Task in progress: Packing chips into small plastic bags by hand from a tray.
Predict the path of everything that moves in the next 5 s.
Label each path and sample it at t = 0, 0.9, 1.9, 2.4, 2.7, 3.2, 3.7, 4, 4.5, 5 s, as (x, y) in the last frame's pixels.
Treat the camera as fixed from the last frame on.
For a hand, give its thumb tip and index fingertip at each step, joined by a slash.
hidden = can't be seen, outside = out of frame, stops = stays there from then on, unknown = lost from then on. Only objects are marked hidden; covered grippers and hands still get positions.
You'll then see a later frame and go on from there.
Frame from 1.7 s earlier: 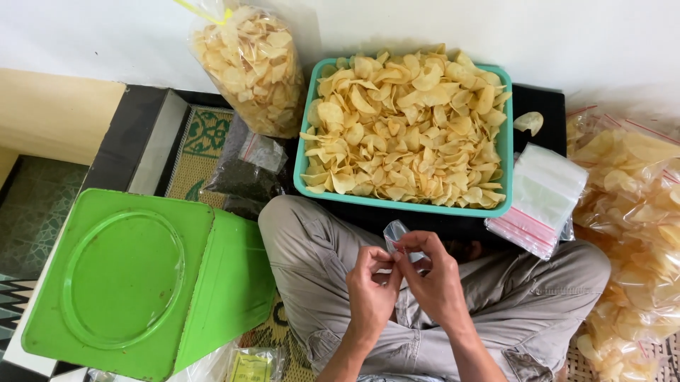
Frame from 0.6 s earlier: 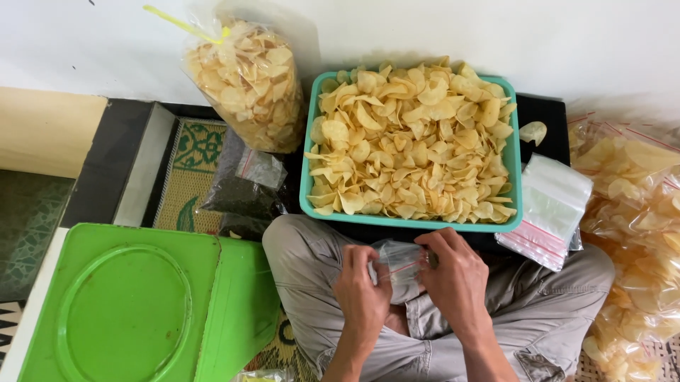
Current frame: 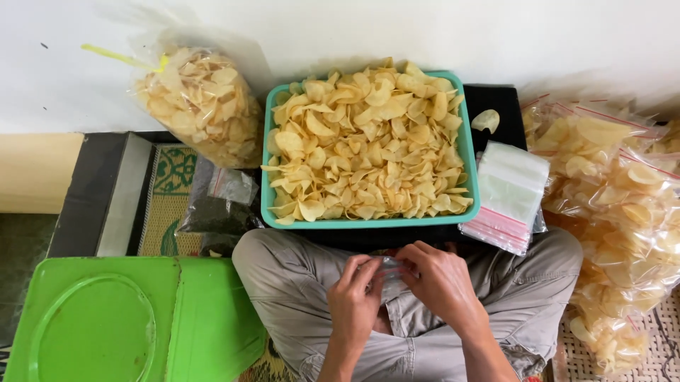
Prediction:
small clear zip bag with red seal: (391, 276) (347, 251) (333, 255) (335, 200) (341, 202) (338, 198) (350, 208) (340, 204) (327, 203) (340, 201)
yellow chip: hidden hidden hidden hidden (377, 185) (372, 200) (357, 203) hidden hidden hidden
yellow chip: hidden hidden hidden hidden hidden hidden hidden hidden (374, 158) (367, 207)
left hand: (378, 275)/(379, 259) (337, 259)/(329, 247) (319, 254)/(316, 237) (316, 195)/(320, 183) (326, 197)/(327, 184) (332, 204)/(331, 193) (370, 227)/(369, 209) (345, 215)/(340, 201) (324, 207)/(326, 194) (335, 211)/(331, 195)
right hand: (406, 276)/(401, 260) (363, 259)/(372, 249) (345, 176)/(346, 172) (372, 194)/(375, 186) (373, 193)/(373, 186) (384, 210)/(389, 211) (383, 226)/(370, 206) (358, 223)/(347, 210) (365, 164)/(367, 163) (383, 218)/(382, 218)

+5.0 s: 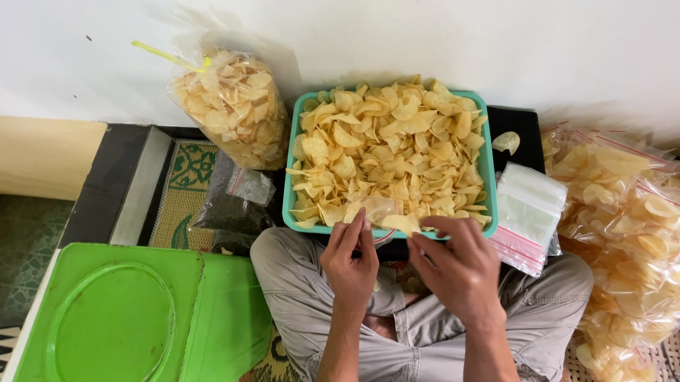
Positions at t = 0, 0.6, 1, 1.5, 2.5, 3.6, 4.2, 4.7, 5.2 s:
small clear zip bag with red seal: (374, 215) (384, 222) (373, 206) (366, 193) (381, 189) (390, 195) (378, 191) (358, 185) (366, 186)
left hand: (367, 225)/(366, 210) (383, 238)/(383, 220) (370, 221)/(369, 203) (350, 190)/(354, 179) (367, 186)/(370, 177) (403, 211)/(403, 191) (362, 197)/(358, 183) (347, 187)/(344, 177) (354, 189)/(354, 181)
right hand: (416, 237)/(415, 237) (402, 238)/(397, 224) (383, 224)/(378, 215) (404, 125)/(417, 100) (420, 154)/(425, 148) (409, 213)/(413, 209) (410, 187)/(407, 177) (389, 167)/(403, 160) (400, 162)/(410, 159)

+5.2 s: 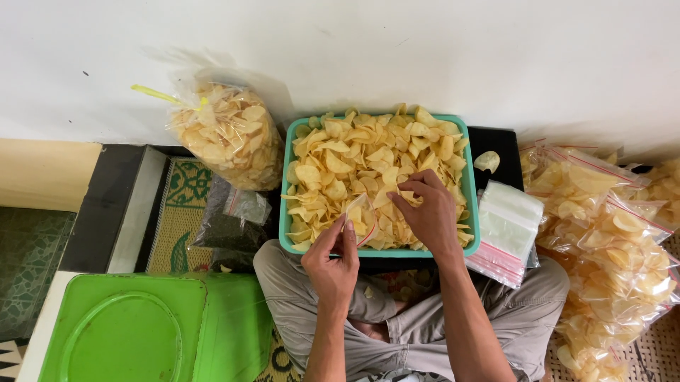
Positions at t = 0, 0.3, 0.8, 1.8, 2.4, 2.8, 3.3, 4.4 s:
small clear zip bag with red seal: (359, 220) (361, 218) (365, 221) (326, 217) (336, 222) (361, 223) (366, 220) (352, 225)
yellow chip: (389, 189) (404, 198) (378, 218) hidden hidden hidden hidden hidden
yellow chip: hidden hidden hidden hidden (366, 187) (369, 224) hidden hidden
left hand: (348, 222)/(347, 215) (351, 221)/(350, 213) (351, 223)/(350, 211) (310, 225)/(312, 217) (323, 226)/(324, 218) (351, 230)/(354, 216) (372, 238)/(373, 226) (338, 228)/(342, 215)
right hand: (390, 191)/(399, 187) (406, 206)/(420, 201) (378, 231)/(379, 230) (362, 188)/(364, 185) (377, 197)/(384, 196) (381, 230)/(387, 234) (380, 233)/(385, 228) (382, 173)/(392, 163)

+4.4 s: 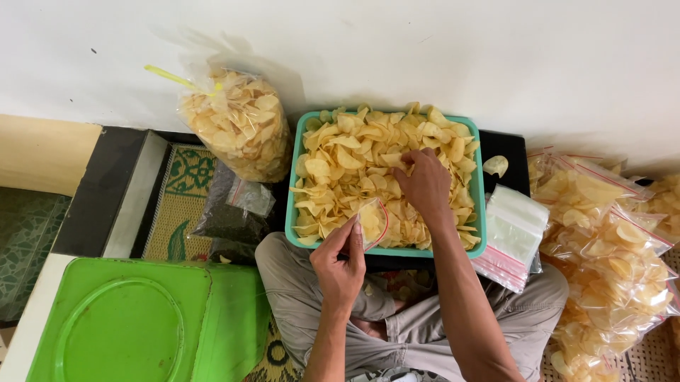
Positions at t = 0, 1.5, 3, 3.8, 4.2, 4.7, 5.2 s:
small clear zip bag with red seal: (369, 223) (352, 223) (384, 222) (384, 222) (392, 225) (385, 220) (375, 229)
left hand: (355, 225)/(359, 213) (337, 225)/(342, 218) (390, 240)/(391, 223) (389, 241)/(379, 222) (382, 240)/(381, 224) (391, 244)/(389, 225) (392, 242)/(391, 227)
right hand: (395, 172)/(405, 162) (353, 181)/(361, 168) (405, 251)/(404, 239) (407, 232)/(409, 229) (418, 237)/(419, 234) (408, 221)/(409, 221) (399, 238)/(400, 231)

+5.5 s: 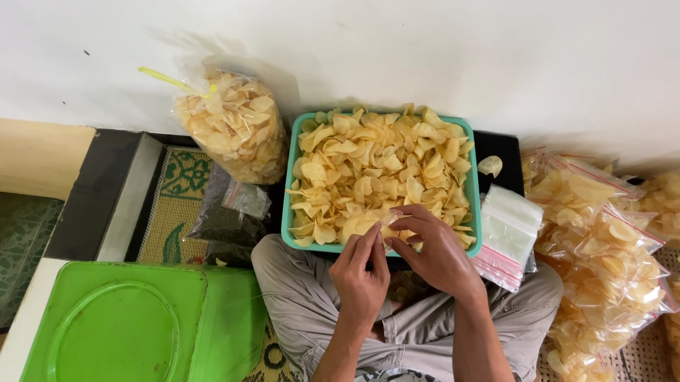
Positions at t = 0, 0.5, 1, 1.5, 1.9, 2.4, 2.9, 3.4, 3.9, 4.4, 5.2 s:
small clear zip bag with red seal: (369, 226) (372, 224) (381, 223) (341, 217) (343, 219) (368, 219) (368, 221) (378, 222) (376, 220) (387, 220) (366, 219)
yellow chip: hidden hidden hidden hidden hidden hidden hidden hidden (424, 198) (392, 211) hidden
left hand: (379, 238)/(379, 224) (388, 242)/(391, 230) (384, 241)/(370, 217) (328, 222)/(321, 211) (330, 220)/(326, 211) (357, 220)/(354, 211) (353, 222)/(352, 211) (365, 221)/(363, 209) (365, 215)/(364, 209) (378, 219)/(381, 210) (354, 217)/(353, 211)
right hand: (392, 244)/(393, 231) (397, 243)/(392, 230) (387, 237)/(393, 228) (374, 182)/(379, 172) (374, 192)/(379, 190) (370, 230)/(368, 222) (368, 230)/(364, 214) (420, 147)/(429, 145) (438, 206)/(445, 202) (399, 221)/(401, 227) (442, 174)/(443, 167)

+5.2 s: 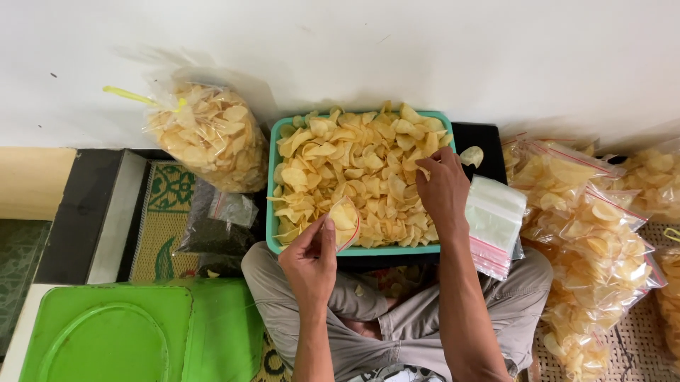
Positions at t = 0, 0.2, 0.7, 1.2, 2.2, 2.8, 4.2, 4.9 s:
small clear zip bag with red seal: (342, 224) (332, 224) (336, 228) (350, 229) (325, 226) (333, 226) (349, 234) (357, 243)
yellow chip: (421, 168) (411, 166) (358, 225) hidden hidden hidden hidden hidden
left hand: (330, 223)/(329, 217) (320, 224)/(319, 219) (316, 222)/(322, 219) (333, 225)/(339, 221) (305, 225)/(308, 220) (318, 227)/(322, 221) (333, 222)/(345, 210) (339, 222)/(356, 225)
right hand: (419, 173)/(418, 166) (410, 176)/(412, 171) (366, 233)/(371, 229) (359, 246)/(363, 247) (367, 204)/(368, 197) (333, 237)/(334, 243) (368, 238)/(359, 217) (382, 234)/(374, 231)

